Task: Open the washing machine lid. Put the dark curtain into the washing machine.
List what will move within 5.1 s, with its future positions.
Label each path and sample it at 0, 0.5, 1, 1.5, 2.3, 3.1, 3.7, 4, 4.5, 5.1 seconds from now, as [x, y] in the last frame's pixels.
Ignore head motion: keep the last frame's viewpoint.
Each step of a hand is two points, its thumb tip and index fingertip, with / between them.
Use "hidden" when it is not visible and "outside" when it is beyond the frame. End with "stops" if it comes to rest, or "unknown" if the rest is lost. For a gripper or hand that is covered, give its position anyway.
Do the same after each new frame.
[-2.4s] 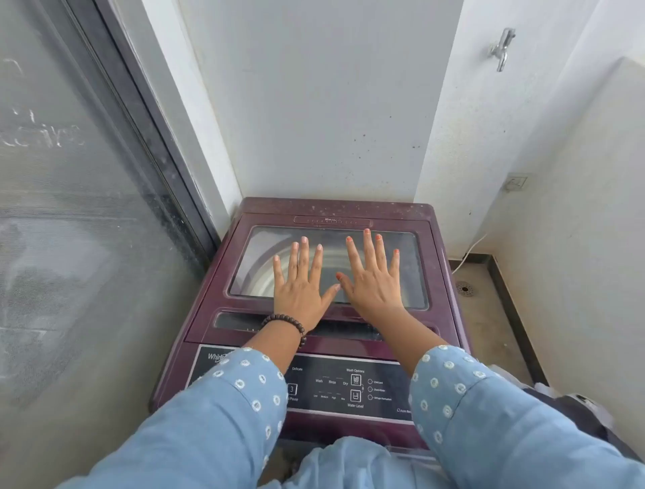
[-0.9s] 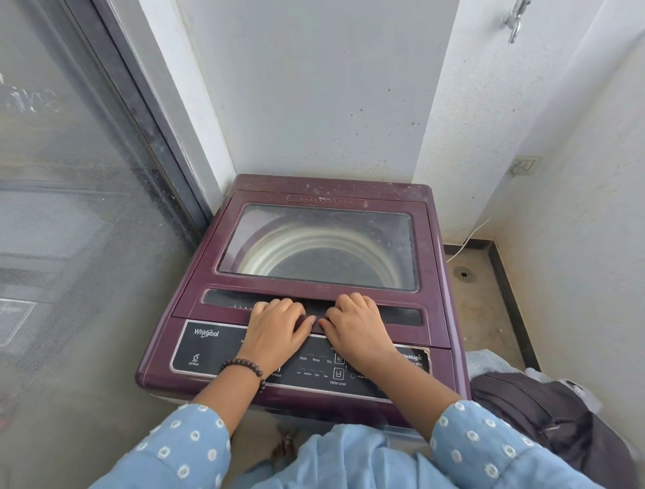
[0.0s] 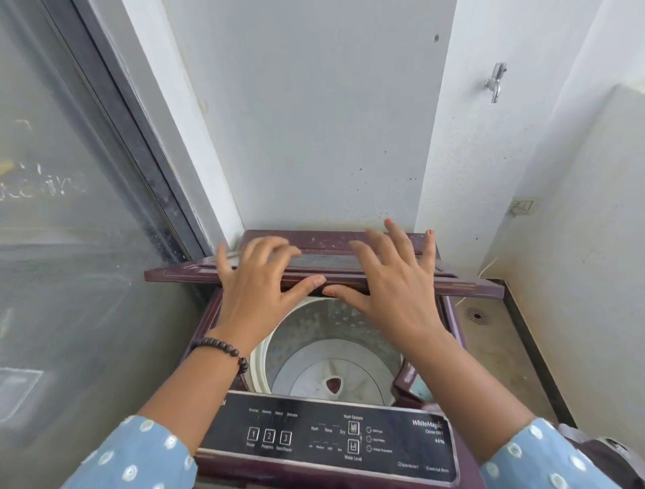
maroon washing machine lid with window: [324, 268] [323, 221] [322, 187] [321, 176] [325, 180] stops
left hand: [320, 274]/[298, 259] [302, 187]/[287, 145] [305, 123]/[292, 79] [318, 112]/[312, 104] [319, 130]/[317, 111] [324, 137]/[315, 104] [322, 211]/[305, 178] [318, 273]/[301, 242] [317, 321]/[296, 292] [383, 322]/[367, 284]
right hand: [330, 285]/[359, 253] [355, 185]/[361, 148] [364, 122]/[368, 74] [363, 96]/[373, 114] [366, 117]/[369, 115] [365, 141]/[370, 121] [335, 206]/[351, 174] [333, 273]/[350, 246] [330, 317]/[346, 288] [392, 314]/[417, 283]

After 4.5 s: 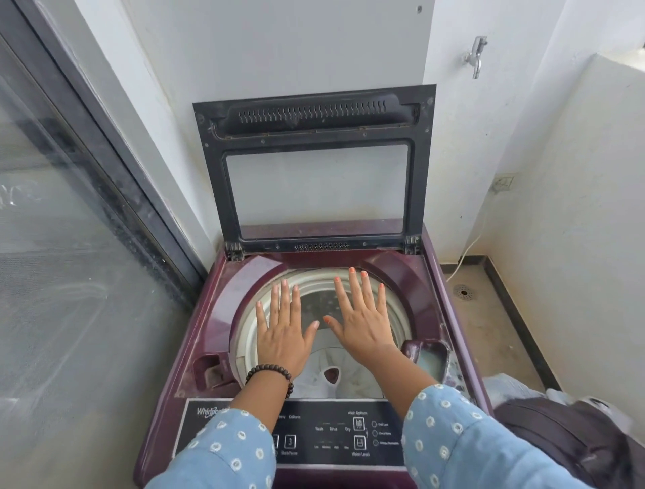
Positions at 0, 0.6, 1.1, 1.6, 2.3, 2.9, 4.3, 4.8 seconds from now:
dark curtain with pale eyelet band: [569, 439] [569, 439] [569, 439] [569, 439] [569, 439] outside outside outside
left hand: [312, 319]/[288, 289] [381, 315]/[361, 276] [526, 355]/[520, 300] [634, 420]/[621, 372] [605, 466]/[589, 429] [606, 462]/[580, 418] outside outside
right hand: [326, 313]/[340, 281] [390, 306]/[412, 271] [542, 371]/[584, 348] outside [619, 481]/[622, 445] [608, 452]/[606, 445] outside outside

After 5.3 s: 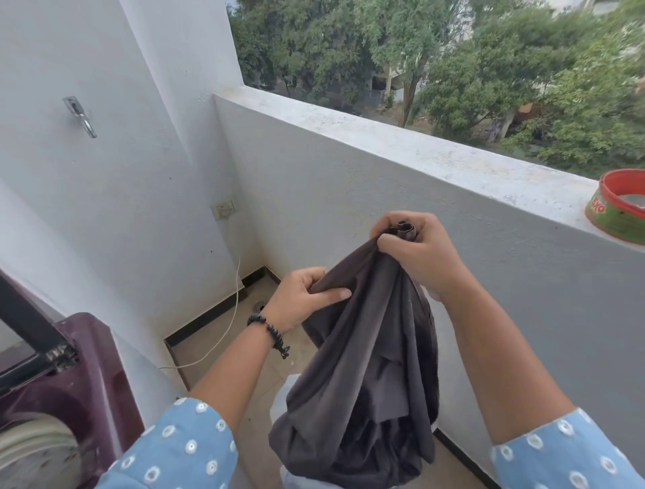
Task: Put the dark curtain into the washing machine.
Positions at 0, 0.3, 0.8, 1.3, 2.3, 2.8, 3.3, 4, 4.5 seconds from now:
dark curtain with pale eyelet band: [363, 373] [365, 349] [342, 378] [357, 348] [357, 377] [354, 351] [359, 360] [348, 364] [325, 350]
left hand: [349, 291]/[345, 286] [285, 314]/[285, 324] [349, 252]/[338, 254] [303, 296]/[298, 295] [324, 282]/[310, 266] [309, 299]/[305, 268] [329, 255]/[336, 241] [319, 320]/[320, 291] [259, 263]/[258, 276]
right hand: [378, 242]/[372, 244] [437, 210]/[434, 204] [325, 280]/[327, 244] [379, 195]/[370, 198] [333, 271]/[329, 274] [362, 238]/[349, 227] [344, 286]/[347, 205] [326, 260]/[324, 217] [366, 253]/[368, 218]

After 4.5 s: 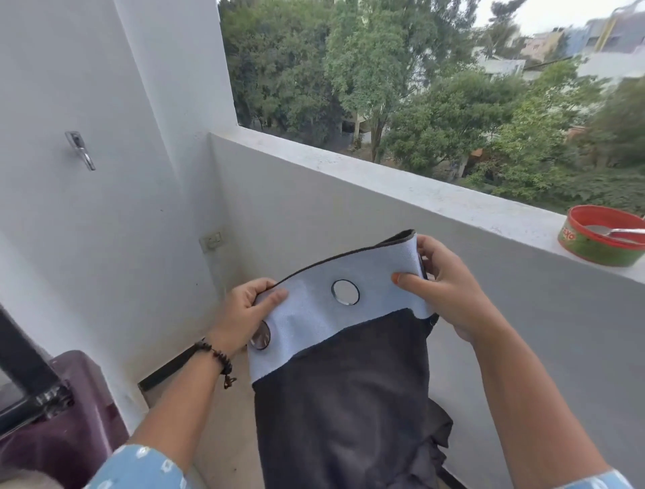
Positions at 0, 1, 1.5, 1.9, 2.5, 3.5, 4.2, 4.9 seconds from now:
dark curtain with pale eyelet band: [348, 373] [427, 339] [435, 321] [431, 316] [426, 313] [406, 312] [425, 303] [413, 298]
left hand: [287, 289]/[287, 301] [435, 245]/[429, 238] [386, 313]/[378, 312] [412, 233]/[410, 233] [431, 210]/[414, 222] [373, 232]/[369, 242] [402, 236]/[391, 228] [375, 230]/[367, 241]
right hand: [392, 276]/[393, 244] [412, 284]/[407, 231] [451, 239]/[449, 211] [434, 267]/[428, 234] [407, 268]/[393, 229] [409, 267]/[404, 209] [421, 259]/[409, 213] [455, 236]/[444, 192]

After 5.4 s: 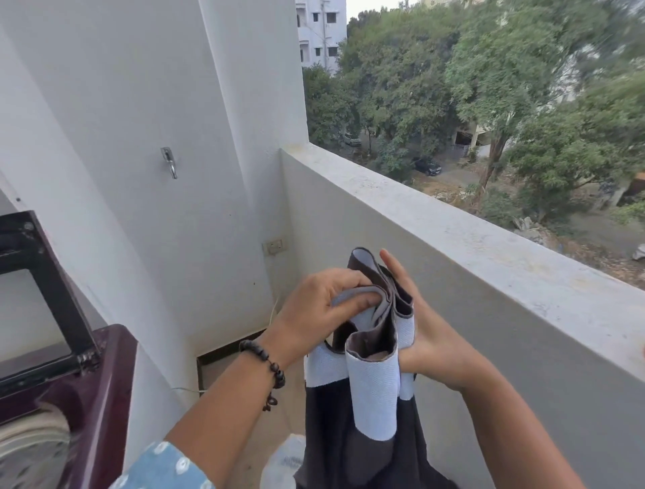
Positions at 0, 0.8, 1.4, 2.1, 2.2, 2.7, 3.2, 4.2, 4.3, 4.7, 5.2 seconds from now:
dark curtain with pale eyelet band: [363, 388] [386, 376] [377, 378] [370, 402] [371, 403] [368, 408] [364, 405] [358, 372] [357, 372] [350, 373] [283, 358]
left hand: [379, 294]/[379, 296] [350, 334]/[342, 308] [351, 314]/[348, 279] [404, 360]/[359, 242] [395, 350]/[354, 250] [396, 336]/[378, 280] [362, 320]/[360, 297] [317, 287]/[313, 265] [315, 290]/[310, 265] [310, 291]/[313, 268] [245, 276]/[239, 241]
right hand: [364, 361]/[378, 256] [421, 306]/[423, 258] [403, 316]/[411, 259] unknown

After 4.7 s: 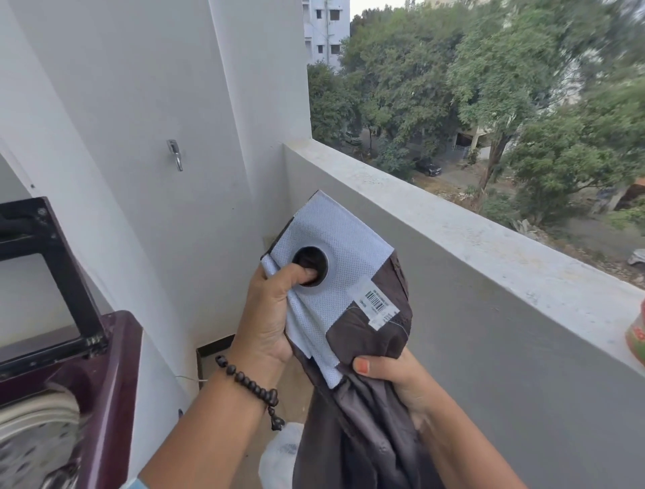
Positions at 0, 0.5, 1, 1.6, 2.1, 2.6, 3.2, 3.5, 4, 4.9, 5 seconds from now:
dark curtain with pale eyelet band: [353, 348] [289, 336] [311, 336] [268, 391] [258, 377] [270, 360] [271, 336] [306, 333] [368, 337] [362, 291] [354, 283]
left hand: [316, 274]/[320, 252] [255, 260]/[250, 226] [239, 340]/[254, 308] [258, 384]/[273, 264] [252, 318]/[266, 279] [228, 339]/[262, 298] [263, 267]/[274, 233] [291, 249]/[290, 222] [309, 323]/[281, 195] [314, 260]/[296, 224] [310, 246]/[292, 218]
right hand: [358, 387]/[333, 332] [272, 384]/[281, 350] [336, 327]/[319, 312] [287, 333]/[279, 329] [267, 337]/[281, 282] [321, 335]/[301, 307] [235, 376]/[311, 263] [297, 352]/[320, 277] [366, 328]/[353, 259] [370, 316]/[380, 225] [359, 316]/[373, 230]

